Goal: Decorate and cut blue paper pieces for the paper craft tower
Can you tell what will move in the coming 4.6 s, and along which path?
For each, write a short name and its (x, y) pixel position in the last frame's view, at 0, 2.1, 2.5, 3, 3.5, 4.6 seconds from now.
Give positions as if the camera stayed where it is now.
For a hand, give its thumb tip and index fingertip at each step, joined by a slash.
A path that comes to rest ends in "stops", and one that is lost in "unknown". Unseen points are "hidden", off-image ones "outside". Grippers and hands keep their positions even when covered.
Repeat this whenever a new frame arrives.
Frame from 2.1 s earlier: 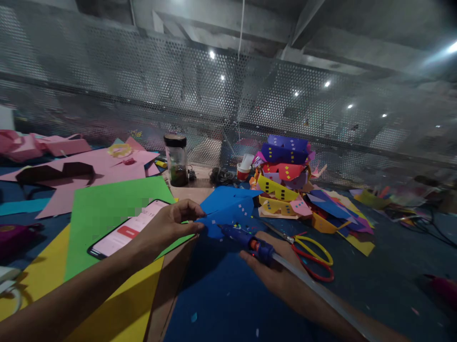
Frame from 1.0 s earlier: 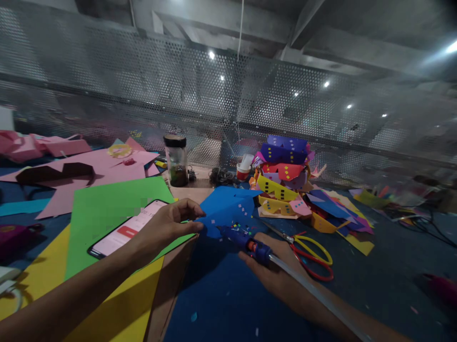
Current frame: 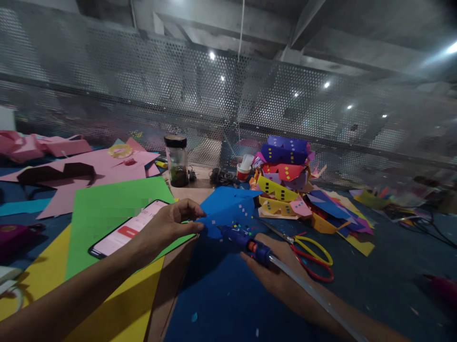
blue paper piece with sequins: (226, 215) (213, 196) (214, 195) (216, 197) (217, 197) (218, 202)
blue hot glue gun: (248, 244) (267, 221) (257, 218) (250, 217) (250, 218) (262, 233)
left hand: (207, 225)/(202, 217) (198, 204)/(190, 199) (197, 205)/(191, 200) (197, 208)/(191, 201) (198, 209)/(193, 201) (202, 213)/(195, 205)
right hand: (246, 253)/(256, 261) (254, 230)/(263, 247) (250, 227)/(258, 239) (244, 225)/(251, 232) (245, 227)/(251, 234) (252, 244)/(256, 252)

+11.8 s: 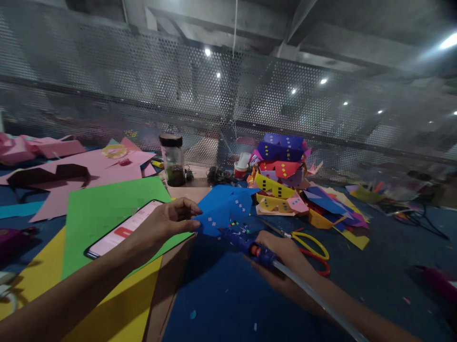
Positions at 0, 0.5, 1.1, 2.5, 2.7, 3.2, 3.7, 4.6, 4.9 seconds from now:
blue paper piece with sequins: (224, 213) (223, 213) (223, 213) (222, 213) (222, 212) (210, 195) stops
blue hot glue gun: (251, 248) (252, 248) (252, 248) (266, 222) (272, 218) (269, 214) (254, 220) (248, 210) (247, 209)
left hand: (205, 223)/(199, 213) (204, 224)/(198, 214) (204, 223)/(198, 213) (204, 223)/(199, 215) (205, 222)/(198, 214) (192, 206)/(185, 200) (196, 209)/(189, 201) stops

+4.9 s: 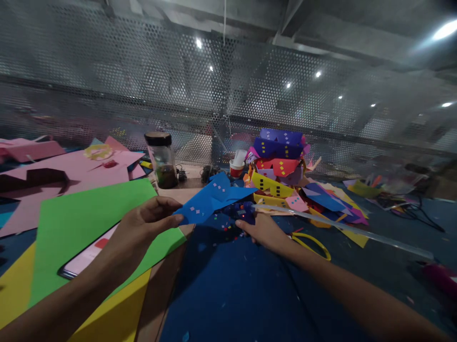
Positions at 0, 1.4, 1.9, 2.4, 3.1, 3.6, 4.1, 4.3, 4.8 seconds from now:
blue paper piece with sequins: (206, 200) (208, 201) (213, 209) (216, 215) stops
blue hot glue gun: (244, 211) hidden (257, 256) (254, 258) stops
left hand: (186, 216)/(178, 206) (188, 216)/(180, 209) (195, 226)/(186, 216) (197, 230)/(190, 219) stops

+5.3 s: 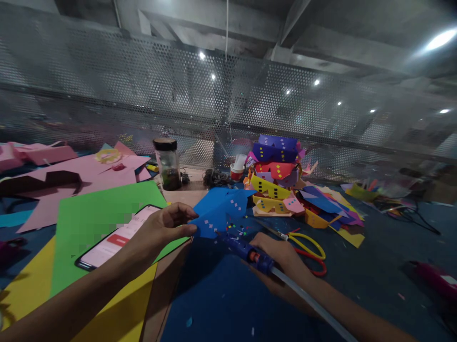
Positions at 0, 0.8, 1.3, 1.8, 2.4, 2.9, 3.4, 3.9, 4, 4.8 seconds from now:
blue paper piece with sequins: (219, 214) (220, 214) (221, 219) (223, 223) (231, 226) (233, 229) (231, 230) (226, 228) (229, 229) (232, 228)
blue hot glue gun: (250, 254) (250, 254) (255, 254) (301, 255) (370, 256) (395, 268) (394, 269) (377, 261) (372, 259) (367, 260)
left hand: (201, 226)/(194, 217) (201, 228)/(194, 218) (202, 231)/(197, 221) (205, 233)/(200, 224) (208, 239)/(202, 226) (209, 240)/(204, 227) (210, 240)/(203, 226) (205, 237)/(201, 223) (208, 241)/(203, 227) (208, 241)/(204, 228)

